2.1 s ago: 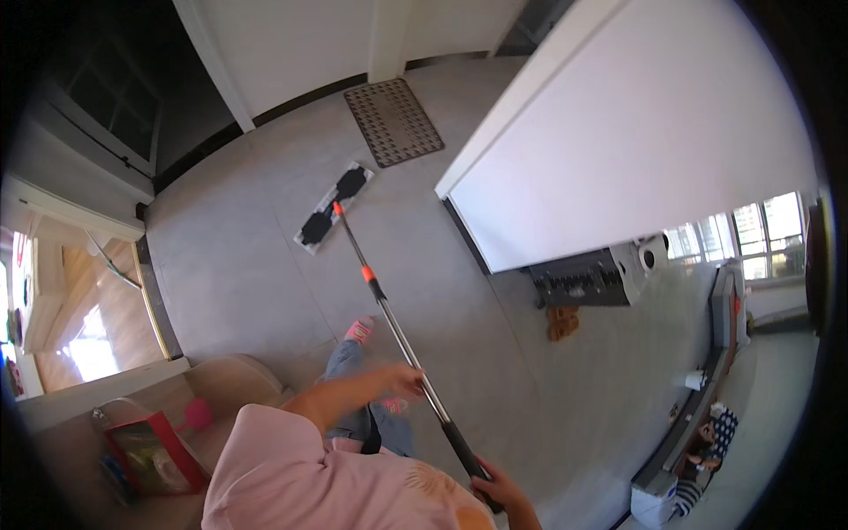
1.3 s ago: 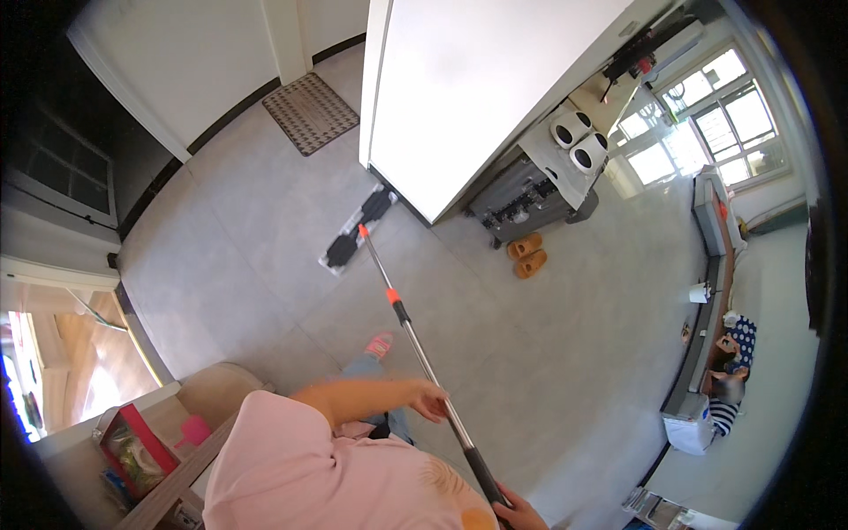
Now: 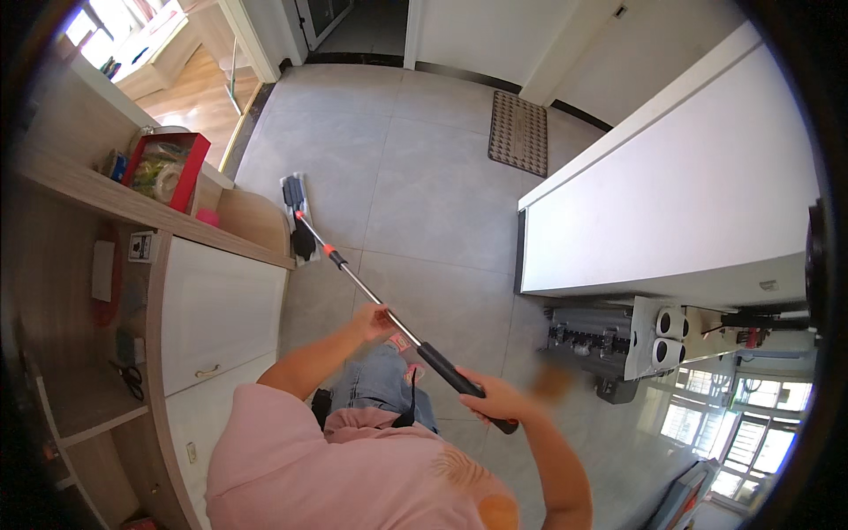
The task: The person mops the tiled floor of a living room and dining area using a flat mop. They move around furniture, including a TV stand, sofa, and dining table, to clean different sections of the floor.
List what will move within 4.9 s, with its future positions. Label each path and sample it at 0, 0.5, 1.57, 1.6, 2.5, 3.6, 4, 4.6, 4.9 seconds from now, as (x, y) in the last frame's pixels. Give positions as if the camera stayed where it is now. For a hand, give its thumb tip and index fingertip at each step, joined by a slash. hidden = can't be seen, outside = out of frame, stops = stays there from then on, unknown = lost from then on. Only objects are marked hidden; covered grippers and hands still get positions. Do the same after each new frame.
flat mop with metal pole: (338, 260) (414, 283) (495, 371) (493, 369) (501, 341) (484, 416) (492, 379) (496, 342) (494, 355)
left hand: (385, 304)/(391, 308) (472, 378)/(473, 382) (502, 349)/(499, 353) (498, 324)/(496, 329) (512, 384)/(501, 395) (502, 392)/(492, 398) (501, 391)/(493, 399) (513, 345)/(502, 351) (490, 306)/(482, 317)
right hand: (463, 401)/(459, 371) (517, 499)/(524, 471) outside outside (553, 456)/(558, 451) (574, 339)/(587, 334) (551, 311)/(565, 297) (528, 470)/(537, 443) (535, 511)/(528, 512)

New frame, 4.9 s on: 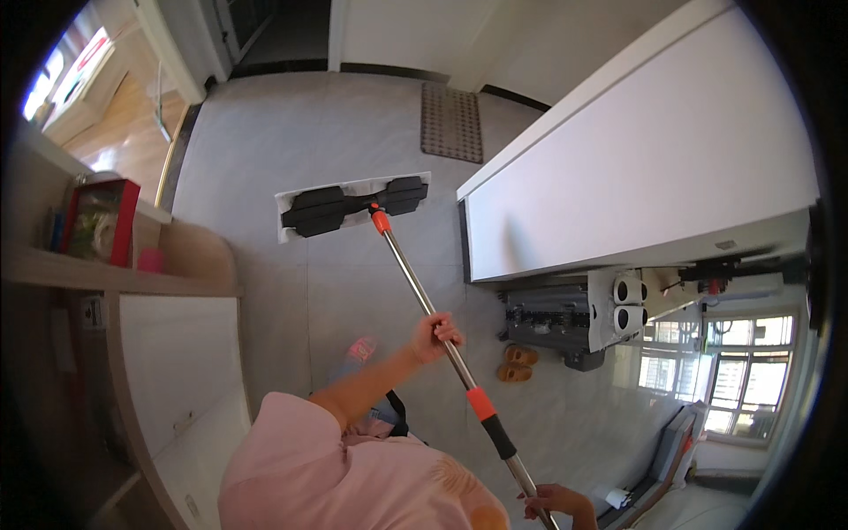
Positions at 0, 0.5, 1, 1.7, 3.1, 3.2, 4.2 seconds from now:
flat mop with metal pole: (457, 360) (406, 350) (312, 302) (403, 333) (459, 461) (463, 469) (500, 443)
left hand: (445, 313)/(439, 324) (400, 337)/(402, 339) (310, 293)/(318, 294) (440, 353)/(443, 359) (438, 486)/(430, 495) (439, 493)/(433, 501) (476, 464)/(471, 470)
right hand: (530, 498)/(523, 500) (470, 400)/(476, 384) (460, 350)/(456, 326) (510, 449)/(517, 441) outside outside outside

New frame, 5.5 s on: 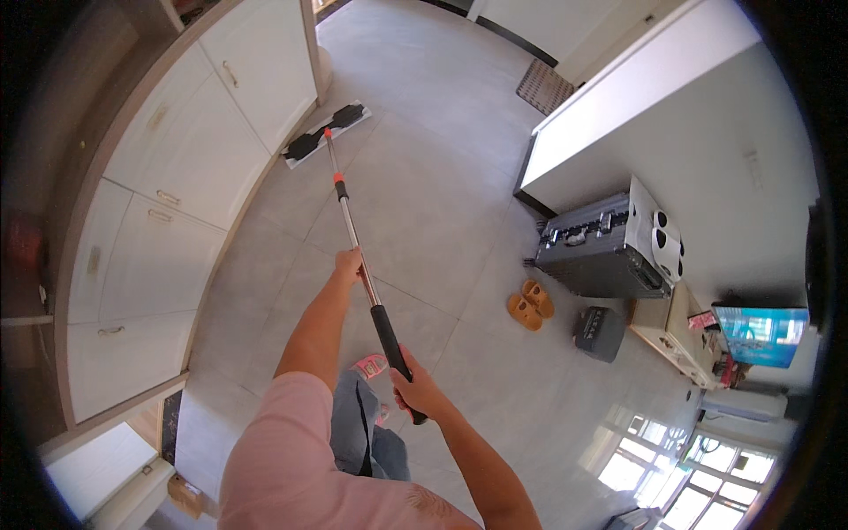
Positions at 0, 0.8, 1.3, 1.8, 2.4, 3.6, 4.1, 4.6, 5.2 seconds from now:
flat mop with metal pole: (342, 189) (361, 432) (256, 433) (285, 465) (370, 525) outside (433, 519) (505, 516) (582, 510)
left hand: (360, 246)/(364, 253) (441, 493)/(444, 490) (336, 447)/(344, 452) (363, 484)/(367, 488) outside outside (442, 522)/(447, 525) outside (548, 527)/outside
right hand: (395, 373)/(401, 347) outside outside outside outside outside outside outside outside

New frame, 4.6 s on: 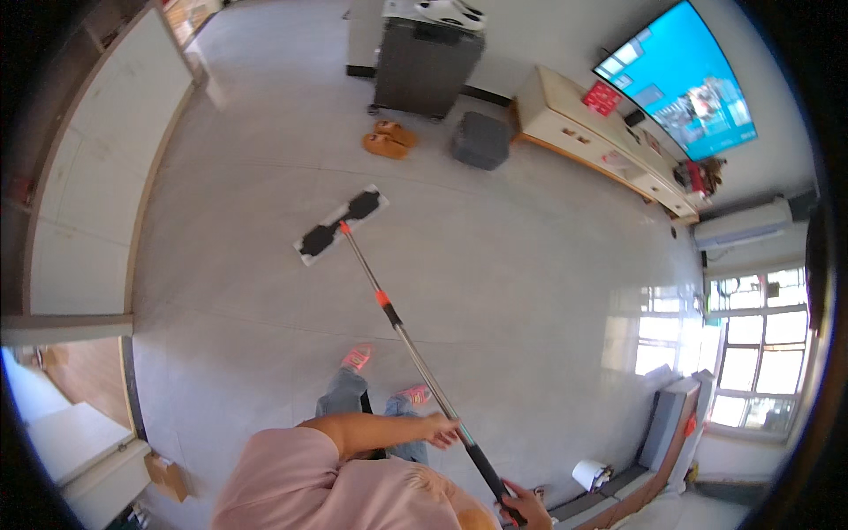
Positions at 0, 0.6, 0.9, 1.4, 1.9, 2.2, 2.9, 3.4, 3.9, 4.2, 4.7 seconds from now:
flat mop with metal pole: (387, 307) (507, 270) (537, 354) (573, 285) (603, 206) (603, 201) (602, 172) (612, 175) (641, 156) (641, 126) (623, 91)
left hand: (461, 419)/(457, 432) (498, 344)/(496, 358) (535, 446)/(530, 455) (558, 362)/(559, 370) (606, 268)/(611, 274) (615, 269)/(619, 274) (625, 243)/(627, 247) (618, 244)/(617, 247) (477, 312)/(478, 312) (509, 321)/(510, 323) (505, 198)/(502, 200)
right hand: (505, 494)/(502, 481) (529, 432)/(522, 421) (563, 510)/(558, 501) (589, 433)/(587, 422) (653, 322)/(651, 310) (667, 318)/(665, 303) (669, 283)/(665, 267) (668, 281)/(664, 268) (711, 209)/(704, 199) (716, 153)/(706, 143) (702, 97)/(689, 90)

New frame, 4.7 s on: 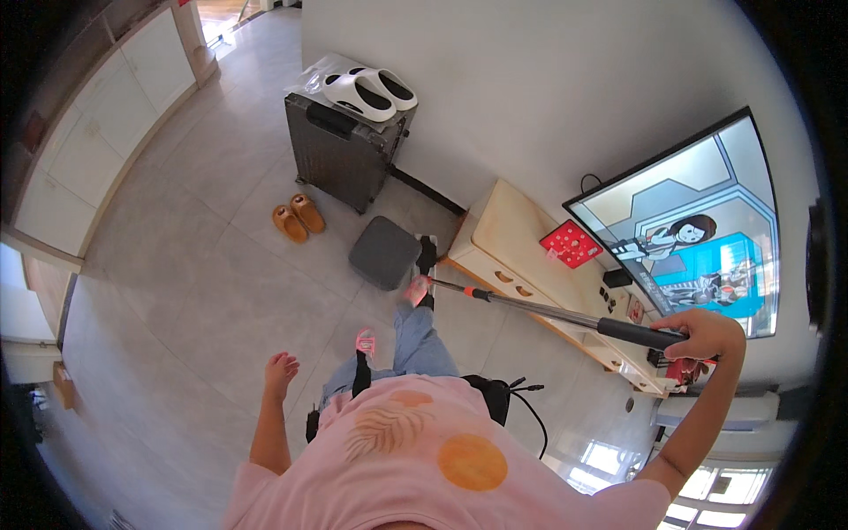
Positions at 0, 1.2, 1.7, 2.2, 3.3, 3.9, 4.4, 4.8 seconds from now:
flat mop with metal pole: (481, 294) (499, 277) (499, 245) (480, 217) (434, 229) (449, 288) (441, 252) (448, 257)
left hand: (285, 357)/(288, 356) (297, 397)/(298, 396) (322, 330)/(322, 329) (487, 258)/(493, 274) (444, 269)/(443, 276) (454, 333)/(447, 341) (438, 293)/(432, 299) (441, 304)/(434, 306)
right hand: (674, 358)/(660, 325) (692, 311)/(676, 275) (691, 246)/(674, 228) (641, 267)/(625, 251) (490, 296)/(481, 298) (487, 354)/(475, 352) (469, 322)/(465, 327) (474, 327)/(472, 336)

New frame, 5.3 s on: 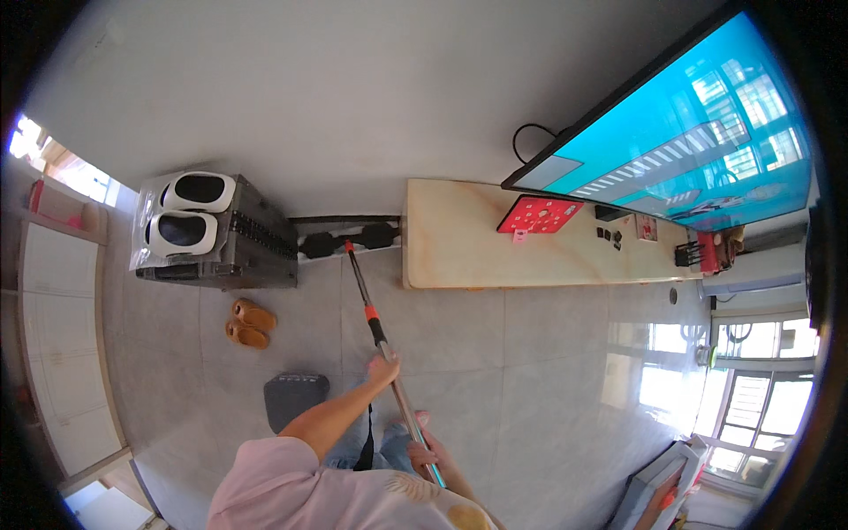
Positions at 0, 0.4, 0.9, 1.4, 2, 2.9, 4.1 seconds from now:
flat mop with metal pole: (374, 322) (367, 333) (367, 330) (354, 318) (335, 313) (357, 338) (370, 377)
left hand: (397, 358)/(392, 364) (386, 365)/(382, 370) (385, 366)/(380, 373) (371, 357)/(367, 365) (348, 351)/(342, 355) (375, 372)/(370, 377) (393, 413)/(387, 417)
right hand: (426, 429)/(423, 446) (409, 439)/(403, 456) (406, 431)/(394, 446) (386, 423)/(376, 439) (364, 415)/(354, 425) (388, 443)/(375, 455) (411, 479)/(407, 495)

